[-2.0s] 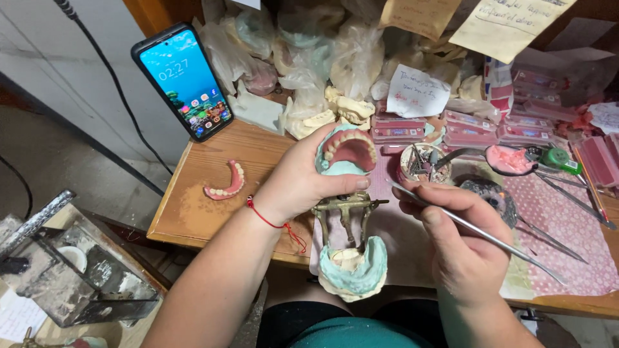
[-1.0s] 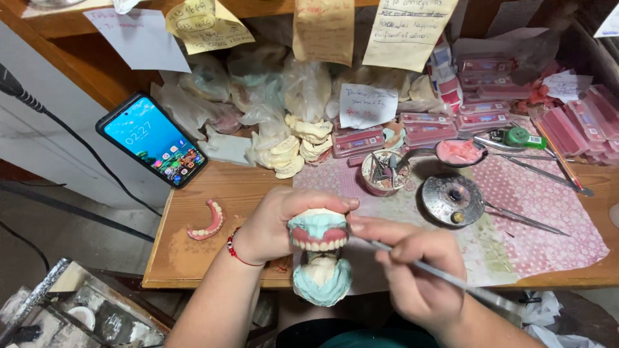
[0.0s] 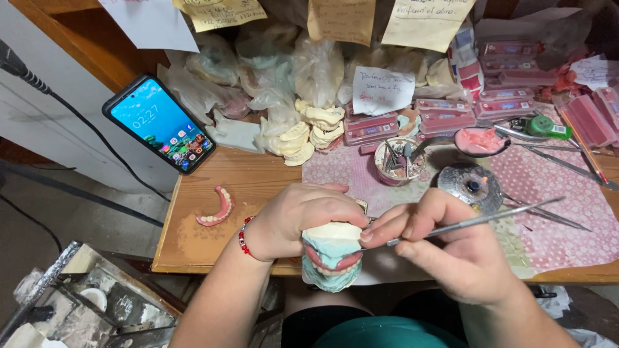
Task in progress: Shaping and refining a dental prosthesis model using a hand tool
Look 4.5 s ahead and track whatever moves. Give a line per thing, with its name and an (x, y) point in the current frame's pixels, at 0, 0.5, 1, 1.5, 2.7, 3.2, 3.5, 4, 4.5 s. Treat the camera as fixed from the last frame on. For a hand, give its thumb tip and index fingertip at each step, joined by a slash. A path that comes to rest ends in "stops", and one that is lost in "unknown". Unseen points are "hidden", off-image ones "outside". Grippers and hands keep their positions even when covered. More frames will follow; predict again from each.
dental articulator with plaster casts and upper denture: (333, 255) (332, 255) (331, 254) (335, 252) (342, 252) (342, 251) (343, 250) (341, 249) (341, 245)
double-ended metal wax carving tool: (464, 224) (450, 209) (443, 205) (477, 214) (474, 222) (469, 212) (467, 212) (467, 214) (444, 210)
left hand: (349, 243)/(360, 225) (348, 241)/(358, 225) (348, 242)/(357, 224) (350, 237)/(363, 219) (359, 243)/(365, 218) (359, 242)/(366, 218) (361, 240)/(364, 218) (358, 236)/(363, 215) (356, 235)/(362, 206)
right hand: (403, 245)/(422, 240) (397, 237)/(410, 232) (393, 235)/(409, 227) (418, 237)/(433, 229) (408, 236)/(419, 237) (407, 231)/(421, 229) (408, 229)/(423, 226) (411, 227)/(427, 223) (402, 220)/(415, 219)

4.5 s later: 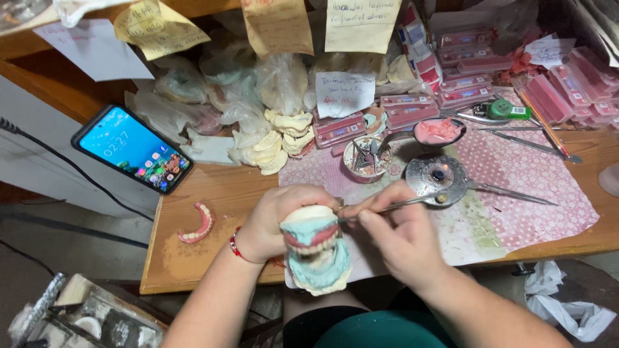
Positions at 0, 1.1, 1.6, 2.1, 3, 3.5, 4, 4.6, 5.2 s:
dental articulator with plaster casts and upper denture: (315, 248) hidden hidden (336, 223) (320, 233) (320, 235) (321, 234) (324, 228) (324, 228)
double-ended metal wax carving tool: (406, 203) outside outside outside (402, 212) (380, 206) (351, 199) (347, 183) (369, 203)
right hand: (369, 217)/(381, 215) outside outside outside (373, 226)/(389, 215) (355, 227)/(365, 220) (330, 226)/(337, 223) (330, 204)/(338, 199) (330, 219)/(343, 216)

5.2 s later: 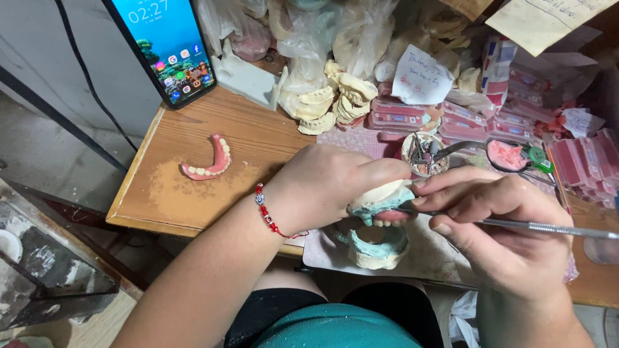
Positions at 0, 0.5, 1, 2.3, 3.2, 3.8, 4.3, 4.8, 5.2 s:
dental articulator with plaster casts and upper denture: (380, 223) (378, 231) (377, 236) (380, 239) (378, 243) stops
double-ended metal wax carving tool: (517, 225) (509, 199) (520, 180) (545, 284) (545, 286) (546, 261) (523, 263) (517, 267) (512, 264)
left hand: (371, 194)/(403, 175) (370, 196)/(405, 182) (375, 208)/(407, 185) (401, 227)/(415, 188) (397, 228)/(411, 192) (389, 226)/(412, 196) (398, 232)/(414, 194) stops
right hand: (438, 223)/(460, 226) (430, 216)/(453, 221) (428, 216)/(451, 219) (474, 261)/(505, 258) (467, 255)/(495, 258) (480, 251)/(504, 245) (461, 256)/(489, 251) (458, 258)/(485, 252) (455, 257)/(482, 250)

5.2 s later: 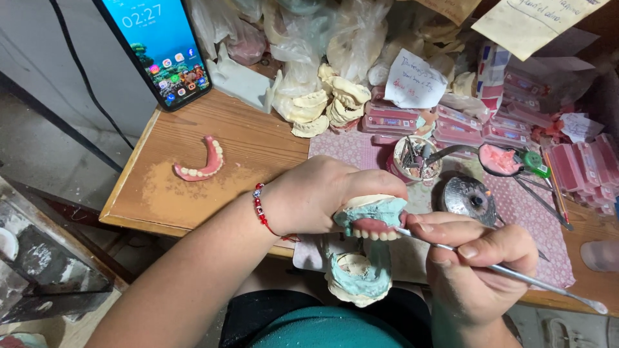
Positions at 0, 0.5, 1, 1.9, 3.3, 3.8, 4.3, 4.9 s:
dental articulator with plaster casts and upper denture: (364, 248) (367, 252) (366, 254) (370, 252) (283, 187) (315, 197) (368, 224) (373, 231)
double-ended metal wax carving tool: (498, 269) (508, 252) (506, 263) (484, 281) outside outside outside (493, 272)
left hand: (385, 233)/(400, 197) (386, 236)/(402, 201) (388, 240)/(403, 201) (391, 238)/(402, 202) (271, 178)/(289, 144) (318, 198)/(329, 157) (376, 210)/(386, 178) (389, 218)/(398, 189)
right hand: (441, 261)/(468, 254) (455, 253)/(478, 244) (450, 256)/(478, 251) (436, 258)/(466, 258) outside outside (603, 318)/(577, 293) (435, 253)/(462, 251)

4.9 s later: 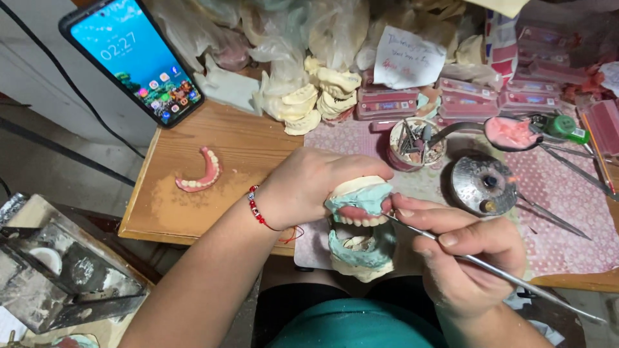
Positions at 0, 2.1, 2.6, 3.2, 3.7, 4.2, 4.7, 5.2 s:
double-ended metal wax carving tool: (488, 268) hidden (484, 261) (450, 280) (438, 197) (429, 174) (434, 163) (432, 148)
left hand: (377, 211)/(384, 179) (362, 191)/(394, 163) (334, 179)/(385, 171) (346, 182)/(382, 166) (346, 179)/(379, 166) (354, 186)/(380, 166) (358, 184)/(380, 167) (361, 186)/(378, 168)

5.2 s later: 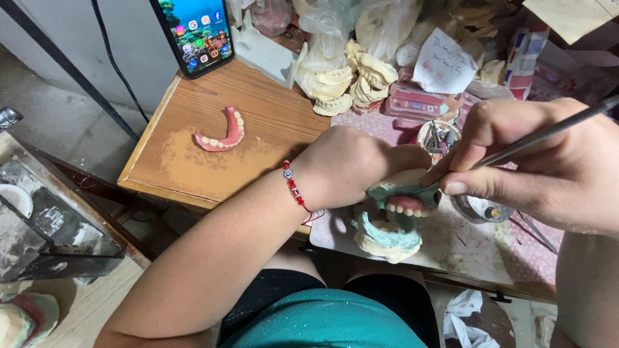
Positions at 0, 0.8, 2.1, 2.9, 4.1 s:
dental articulator with plaster casts and upper denture: (396, 216) (395, 216) (388, 220) (385, 234) (385, 223)
double-ended metal wax carving tool: (527, 142) (524, 117) (546, 287) (536, 186) (541, 229)
left hand: (397, 177)/(423, 161) (405, 177)/(418, 164) (389, 183)/(423, 177) (406, 189)/(420, 195) (388, 191)/(409, 183)
right hand: (443, 189)/(459, 185) (439, 181)/(450, 178) (477, 251)/(496, 252) (474, 214)/(487, 208) (511, 226)/(492, 211)

